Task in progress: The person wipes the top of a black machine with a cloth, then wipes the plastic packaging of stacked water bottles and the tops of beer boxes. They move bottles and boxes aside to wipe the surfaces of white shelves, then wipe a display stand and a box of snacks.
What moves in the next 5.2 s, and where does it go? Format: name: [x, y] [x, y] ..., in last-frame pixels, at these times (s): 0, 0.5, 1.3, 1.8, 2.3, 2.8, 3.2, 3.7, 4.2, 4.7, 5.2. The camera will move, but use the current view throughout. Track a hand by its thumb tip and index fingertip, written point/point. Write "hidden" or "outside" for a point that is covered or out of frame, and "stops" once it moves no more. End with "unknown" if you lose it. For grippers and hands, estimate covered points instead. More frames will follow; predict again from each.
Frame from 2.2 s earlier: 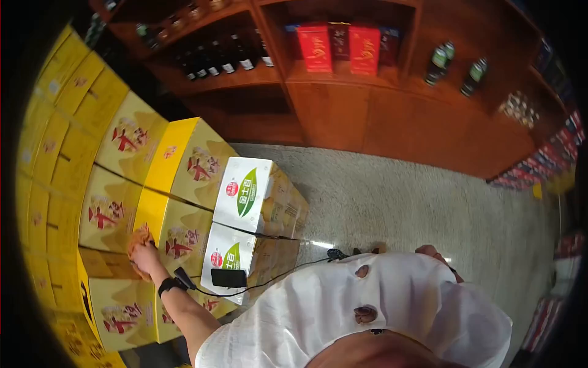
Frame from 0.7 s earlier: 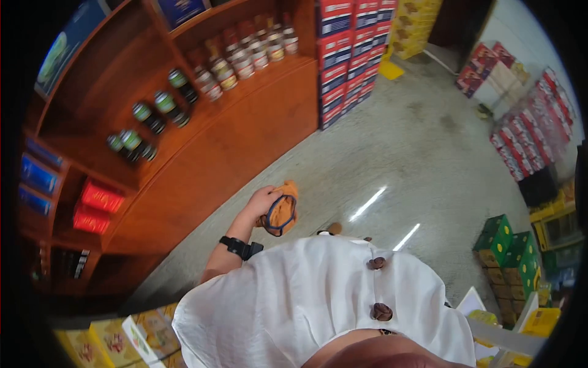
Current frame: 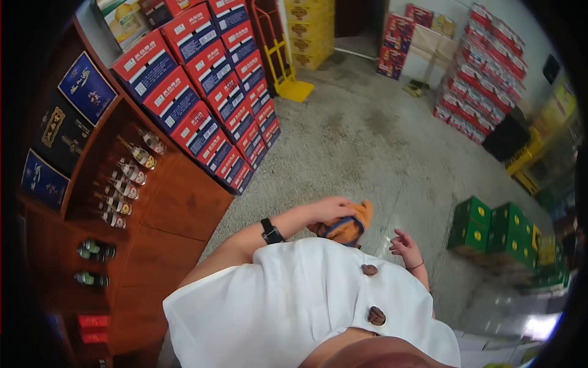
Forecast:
orange cloth with blue trim: [347, 224] [395, 141] [475, 109] [484, 87] [506, 99] [522, 116] [527, 120] [535, 118] [524, 111] [515, 110] [522, 122]
left hand: [353, 206]/[354, 208] [400, 126]/[398, 131] [457, 98]/[454, 95] [480, 96]/[481, 93] [511, 98]/[510, 102] [527, 112]/[526, 115] [523, 107]/[523, 107] [526, 83]/[526, 81] stops
right hand: [395, 243]/[395, 233] [404, 143]/[398, 136] [495, 117]/[492, 118] [490, 84]/[487, 85] [513, 117]/[511, 122] [523, 122]/[521, 121] [533, 121]/[531, 121] [541, 118]/[539, 117] [526, 114]/[524, 113] [514, 110]/[512, 108] [523, 124]/[522, 122]

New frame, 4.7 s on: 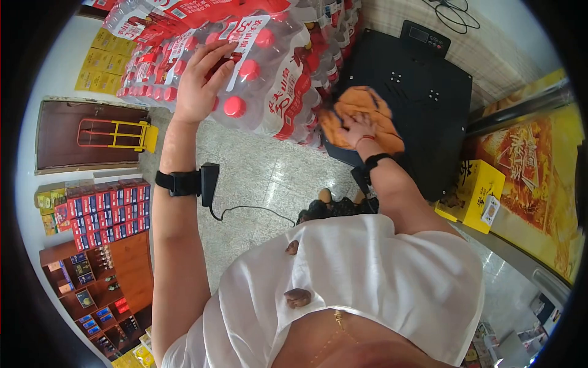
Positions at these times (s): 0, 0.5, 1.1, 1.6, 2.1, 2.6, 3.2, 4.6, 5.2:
orange cloth with blue trim: [363, 118] [409, 150] [368, 148] [441, 123] [376, 70] [468, 84] [427, 56] [445, 72] [409, 130]
left hand: [231, 63]/[233, 47] [215, 73]/[219, 58] [324, 168]/[326, 155] [342, 152]/[329, 138] [342, 155]/[329, 145] [341, 153]/[328, 140] [341, 155]/[327, 141] [339, 156]/[326, 145] [344, 152]/[330, 139]
right hand: [341, 130]/[347, 115] [403, 163]/[409, 149] [359, 163]/[361, 148] [428, 120]/[437, 115] [364, 80]/[359, 71] [462, 88]/[468, 87] [411, 42]/[411, 41] [442, 81]/[440, 72] [394, 148]/[394, 134]

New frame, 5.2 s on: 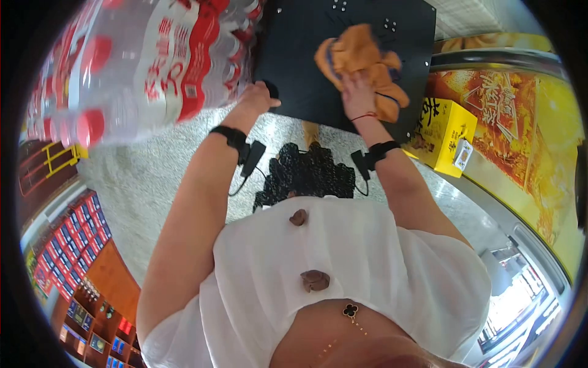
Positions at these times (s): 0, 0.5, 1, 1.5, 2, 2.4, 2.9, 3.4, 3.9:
orange cloth with blue trim: [362, 66] [385, 77] outside [299, 54] [400, 93] [414, 36] outside [393, 33] [332, 104]
left hand: [281, 104]/[261, 91] [274, 106]/[258, 90] [274, 106]/[257, 91] [273, 108]/[261, 93] [271, 140]/[261, 116] [277, 118]/[257, 90] [280, 124]/[260, 95] [260, 162]/[245, 142] [233, 242]/[219, 233]
right hand: [345, 89]/[343, 73] [378, 96]/[378, 80] outside [299, 82]/[286, 77] [387, 112]/[388, 99] [402, 39]/[406, 32] outside [383, 49]/[380, 38] [323, 124]/[319, 109]

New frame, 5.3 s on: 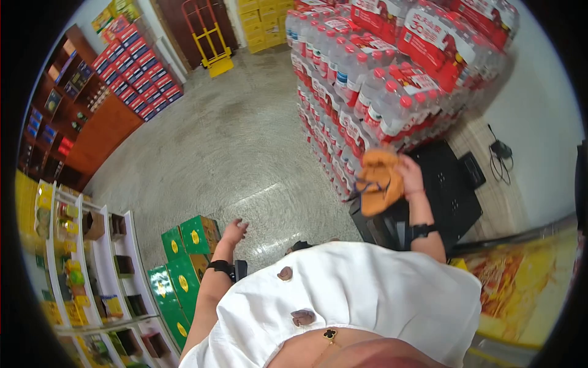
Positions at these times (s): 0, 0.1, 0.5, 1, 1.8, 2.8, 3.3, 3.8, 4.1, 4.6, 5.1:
orange cloth with blue trim: [379, 180] [380, 156] [359, 115] [360, 61] [379, 54] outside [321, 10] [348, 32] [381, 53] [393, 77] [391, 75]
left hand: [248, 224]/[242, 220] [241, 213]/[236, 207] [310, 144]/[306, 112] [353, 57]/[354, 44] [376, 52]/[379, 47] outside [331, 17]/[327, 18] [367, 46]/[366, 43] [392, 77]/[395, 68] [407, 87]/[404, 77] [396, 92]/[404, 76]
right hand: [395, 168]/[394, 156] [397, 150]/[398, 136] [361, 99]/[362, 84] [379, 74]/[379, 58] [424, 89]/[420, 85] [429, 94]/[426, 92] [430, 93]/[428, 92] [428, 91]/[424, 88] [425, 92]/[423, 87] [425, 90]/[427, 82] [425, 90]/[425, 83]

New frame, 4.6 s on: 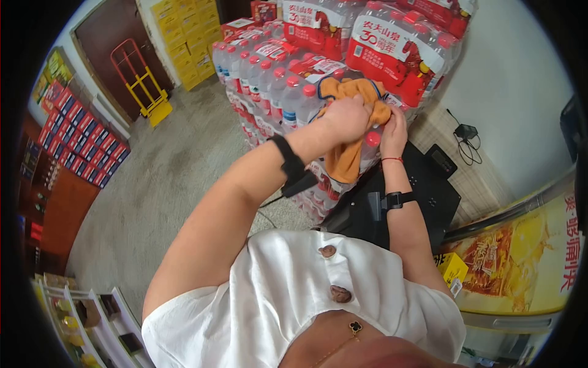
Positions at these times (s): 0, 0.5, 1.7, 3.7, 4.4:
orange cloth with blue trim: [353, 112] [351, 112] [320, 164] [297, 195] [287, 185]
left hand: [372, 122]/[366, 109] [360, 131]/[368, 111] [329, 186]/[329, 173] [310, 204]/[308, 202] [293, 188]/[292, 186]
right hand: [391, 117]/[391, 106] [391, 116]/[389, 107] [345, 193]/[354, 184] [317, 220]/[316, 221] [317, 220]/[315, 220]

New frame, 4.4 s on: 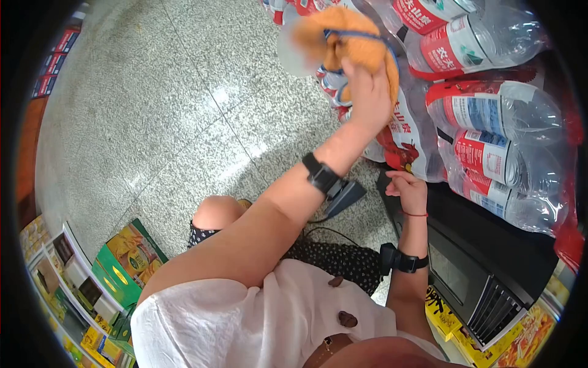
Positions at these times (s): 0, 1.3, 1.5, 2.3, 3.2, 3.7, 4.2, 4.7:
orange cloth with blue trim: [354, 51] [308, 55] [318, 62] [316, 61] outside outside hidden hidden
left hand: [376, 65]/[367, 59] [318, 41]/[323, 44] [319, 38]/[323, 44] [314, 39]/[320, 41] outside unknown
right hand: [396, 177]/[389, 174] [395, 176]/[388, 173] [395, 177]/[388, 173] [395, 177]/[388, 173] [392, 171]/[387, 169] [420, 175]/[418, 161] [426, 183]/[423, 170] [420, 170]/[419, 163]

